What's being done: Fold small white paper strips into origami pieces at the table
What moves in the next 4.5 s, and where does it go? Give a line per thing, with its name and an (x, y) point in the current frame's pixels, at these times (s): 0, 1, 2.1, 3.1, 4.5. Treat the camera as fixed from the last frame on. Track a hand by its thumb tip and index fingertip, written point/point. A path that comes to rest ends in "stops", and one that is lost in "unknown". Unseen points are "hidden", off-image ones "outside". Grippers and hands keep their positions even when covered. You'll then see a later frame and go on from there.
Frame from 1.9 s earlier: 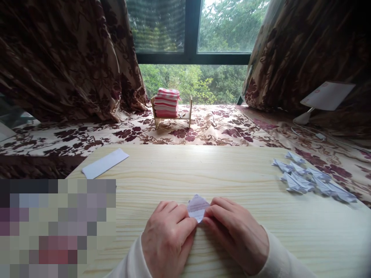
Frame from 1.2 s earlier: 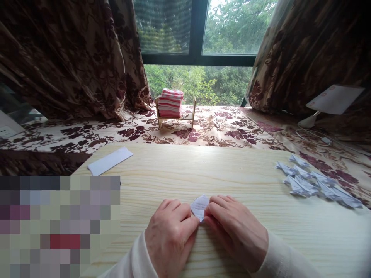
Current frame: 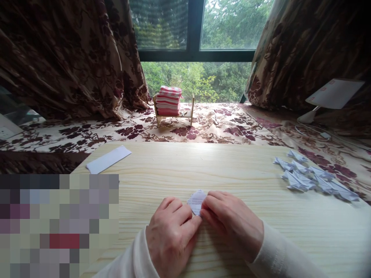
left hand: (199, 222)/(205, 224) (200, 223)/(208, 221) (201, 223)/(206, 220) (190, 234)/(206, 216) (198, 221)/(199, 203)
right hand: (202, 207)/(207, 218) (202, 209)/(207, 219) (211, 231)/(201, 223) (233, 207)/(217, 202) (203, 211)/(206, 217)

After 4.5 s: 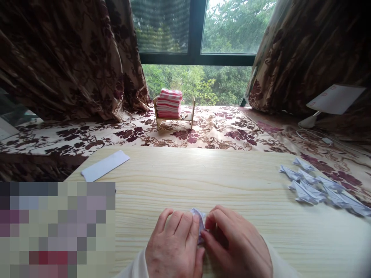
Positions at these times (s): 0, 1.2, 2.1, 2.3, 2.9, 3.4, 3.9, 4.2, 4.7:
white folded paper piece: (200, 224) (198, 226) (197, 227) (197, 227) (198, 228) (197, 228) (199, 228) (197, 230) (193, 232)
left hand: (203, 241)/(203, 218) (194, 236)/(202, 221) (192, 234)/(199, 222) (192, 234)/(199, 222) (193, 234)/(200, 218) (191, 226)/(199, 216) (191, 224)/(199, 216) (192, 232)/(196, 222) (180, 223)/(192, 223)
right hand: (207, 227)/(211, 235) (209, 231)/(197, 224) (207, 228)/(195, 220) (207, 229)/(196, 221) (205, 228)/(198, 230) (211, 233)/(199, 225) (226, 239)/(212, 227) (215, 215)/(210, 227) (206, 232)/(200, 234)

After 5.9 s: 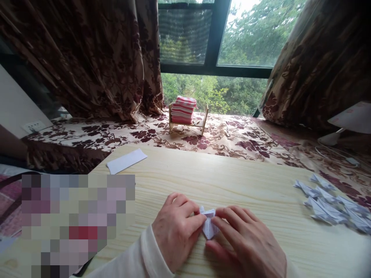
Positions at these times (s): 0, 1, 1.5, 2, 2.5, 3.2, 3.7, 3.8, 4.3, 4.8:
left hand: (204, 221)/(208, 225) (200, 220)/(204, 228) (200, 218)/(204, 227) (201, 217)/(204, 225) (202, 217)/(203, 226) (203, 220)/(207, 223) (202, 218)/(206, 222) (203, 221)/(209, 222) (207, 234)/(217, 226) (210, 244)/(219, 225)
right hand: (210, 237)/(210, 228) (215, 226)/(212, 237) (212, 217)/(214, 233) (211, 213)/(217, 231) (212, 215)/(215, 229) (216, 217)/(219, 229) (228, 234)/(210, 223) (225, 235)/(208, 223) (222, 221)/(218, 217) (222, 220)/(218, 227)

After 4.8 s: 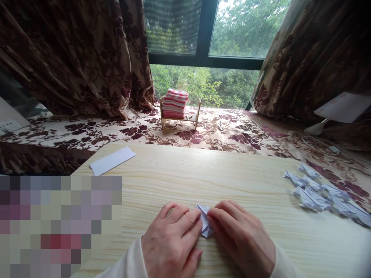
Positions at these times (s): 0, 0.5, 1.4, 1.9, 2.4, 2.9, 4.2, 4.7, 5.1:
left hand: (201, 245)/(210, 224) (198, 244)/(210, 224) (205, 244)/(211, 227) (202, 243)/(211, 228) (203, 245)/(213, 227) (206, 243)/(213, 226) (207, 243)/(213, 230) (210, 250)/(211, 230) (216, 258)/(211, 227)
right hand: (213, 218)/(209, 225) (213, 219)/(207, 228) (212, 216)/(208, 225) (215, 217)/(215, 225) (214, 221)/(212, 226) (214, 221)/(211, 230) (226, 231)/(212, 229) (231, 232)/(211, 225) (218, 226)/(212, 214)

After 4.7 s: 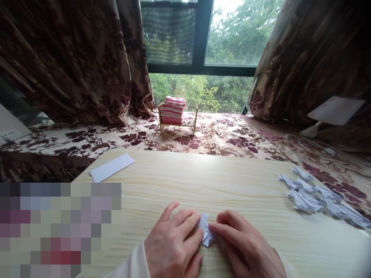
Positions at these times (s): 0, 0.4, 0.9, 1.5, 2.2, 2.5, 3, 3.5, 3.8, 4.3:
white folded paper piece: (205, 230) (205, 222) (209, 226) (205, 229) (205, 230) (209, 237) (209, 244) (213, 235) (208, 226) (208, 225)
left hand: (206, 254)/(207, 235) (212, 261)/(208, 232) (202, 265)/(200, 224) (121, 271)/(128, 242) (194, 221)/(198, 207) (204, 227)/(211, 238) (200, 227)/(201, 236) (209, 231)/(213, 249) (205, 225)/(208, 246) (208, 227)/(212, 239)
right hand: (226, 235)/(207, 229) (214, 230)/(209, 218) (211, 236)/(207, 224) (209, 242)/(207, 225) (208, 233)/(210, 235) (208, 231)/(209, 234) (209, 235)/(209, 242) (215, 228)/(212, 226) (215, 236)/(211, 217) (220, 230)/(211, 222)

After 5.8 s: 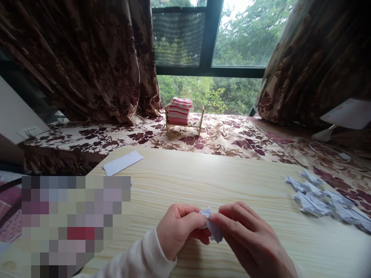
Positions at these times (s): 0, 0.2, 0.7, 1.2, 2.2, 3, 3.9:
white folded paper piece: (212, 225) (211, 225) (216, 219) (221, 221) (214, 212) (218, 213) (219, 219)
left hand: (212, 219)/(216, 230) (210, 211)/(214, 230) (209, 212)/(219, 229) (216, 217)/(218, 230) (212, 210)/(214, 224) (215, 218)/(217, 225) (213, 219)/(215, 235)
right hand: (222, 228)/(206, 219) (223, 227)/(206, 219) (221, 214)/(221, 224) (227, 208)/(226, 223) (228, 218)/(222, 220) (222, 218)/(220, 203) (220, 220)/(216, 216)

